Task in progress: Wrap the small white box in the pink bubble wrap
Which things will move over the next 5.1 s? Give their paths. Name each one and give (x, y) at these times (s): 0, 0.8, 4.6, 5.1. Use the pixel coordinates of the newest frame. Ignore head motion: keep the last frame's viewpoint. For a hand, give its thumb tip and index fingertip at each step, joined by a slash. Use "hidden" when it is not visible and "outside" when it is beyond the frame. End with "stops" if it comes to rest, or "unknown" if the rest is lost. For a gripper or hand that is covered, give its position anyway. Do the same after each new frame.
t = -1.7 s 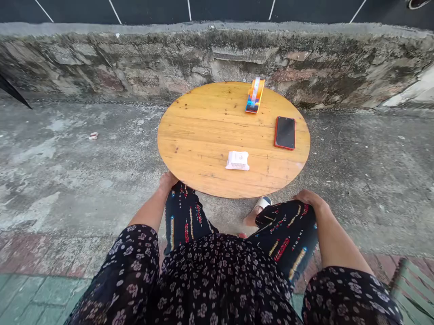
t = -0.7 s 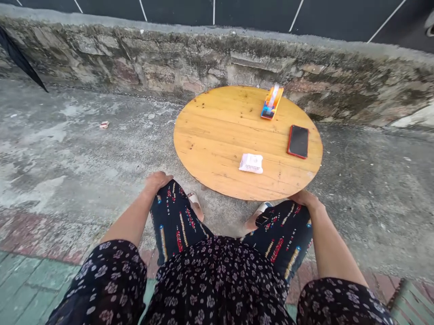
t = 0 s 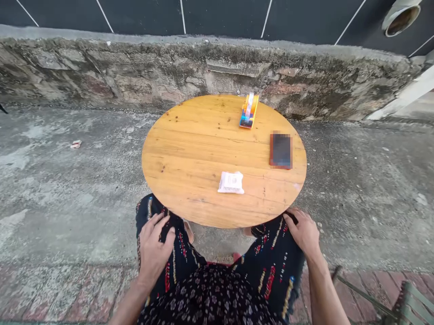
left hand: (170, 226)/(171, 213) (224, 192)/(222, 166) (297, 313)/(289, 275) (259, 269)/(262, 238)
right hand: (287, 214)/(284, 212) (236, 193)/(242, 166) unknown

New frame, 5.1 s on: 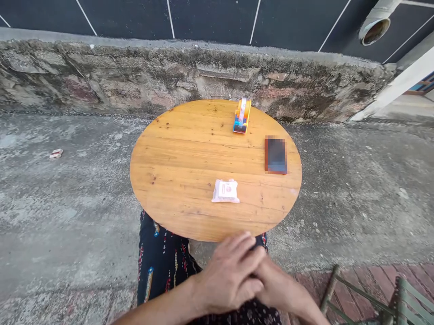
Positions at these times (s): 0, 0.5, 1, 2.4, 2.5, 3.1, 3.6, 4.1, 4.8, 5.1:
pink bubble wrap sheet: (225, 191) (225, 191) (225, 190) (226, 190) (226, 190) (226, 185) (226, 181) stops
left hand: (262, 288)/(263, 252) (202, 205)/(202, 191) (221, 196)/(215, 178) (221, 197)/(216, 179) (221, 197)/(216, 180) (223, 198)/(219, 179) (223, 202)/(222, 182) (220, 204)/(226, 186) (226, 204)/(227, 189) (210, 175)/(208, 163)

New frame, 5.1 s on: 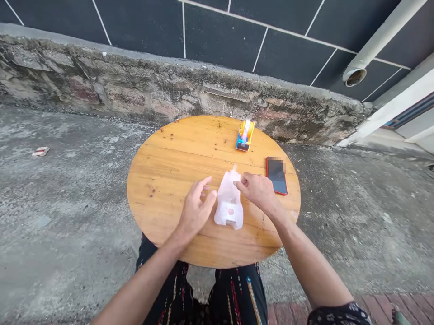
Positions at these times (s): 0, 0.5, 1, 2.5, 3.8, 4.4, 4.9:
pink bubble wrap sheet: (229, 200) (232, 202) (237, 199) (237, 193) (232, 203) (228, 209) (226, 212)
left hand: (214, 193)/(213, 180) (225, 179)/(226, 181) (223, 176)/(223, 176) (211, 186)/(204, 188) (210, 180)/(205, 184) (207, 182)/(209, 181) (209, 181)/(212, 179)
right hand: (237, 182)/(242, 187) (246, 183)/(245, 186) (255, 187)/(256, 197) (257, 185)/(256, 193) (235, 253)/(231, 255) (228, 260)/(219, 261) (234, 212)/(231, 192)

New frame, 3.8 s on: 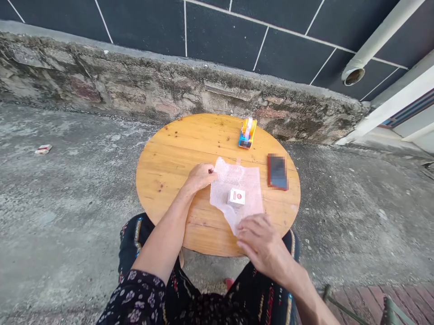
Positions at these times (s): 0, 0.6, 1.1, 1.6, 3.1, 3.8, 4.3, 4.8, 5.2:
small white box with red logo: (237, 197) (237, 197) (234, 197) (197, 158) (277, 198) stops
pink bubble wrap sheet: (237, 194) (232, 201) (230, 204) hidden (225, 198) stops
right hand: (239, 240)/(236, 241) (233, 247)/(225, 248) (238, 204)/(235, 185) (206, 165)/(207, 146) (236, 204)/(232, 192) (240, 207)/(239, 191) (245, 218)/(240, 205) (228, 219)/(227, 200) (226, 206)/(226, 189)

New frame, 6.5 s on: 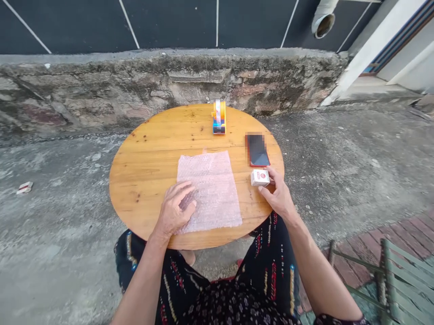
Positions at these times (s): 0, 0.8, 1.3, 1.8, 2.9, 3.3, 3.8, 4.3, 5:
small white box with red logo: (260, 178) (258, 178) (258, 178) (258, 178) (258, 178) (258, 178) (258, 178) (257, 179) (210, 184)
left hand: (192, 201)/(195, 189) (183, 194)/(188, 190) (189, 197)/(191, 191) (191, 197)/(192, 192) (194, 199)/(194, 192) stops
right hand: (260, 187)/(265, 167) (257, 186)/(265, 167) (257, 186)/(265, 168) (257, 186)/(265, 168) (257, 187)/(265, 168) (257, 186)/(265, 168) (257, 186)/(265, 169) (257, 185)/(264, 170) (214, 191)/(212, 174)

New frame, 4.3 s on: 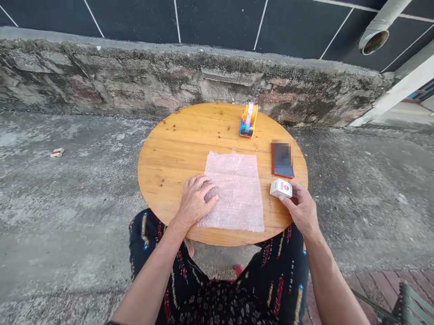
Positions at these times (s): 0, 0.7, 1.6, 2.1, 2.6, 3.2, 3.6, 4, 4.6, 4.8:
small white box with red logo: (281, 189) (234, 184) stops
left hand: (216, 196)/(217, 187) (217, 196)/(217, 187) (215, 195)/(216, 187) (214, 194)/(215, 187) (213, 194)/(215, 187) (216, 197)/(218, 189) (216, 197)/(218, 189) (216, 196)/(217, 189) (214, 198)/(216, 191) (223, 222)/(226, 208)
right hand: (281, 196)/(290, 181) (236, 192)/(237, 175) (253, 245)/(243, 253) unknown

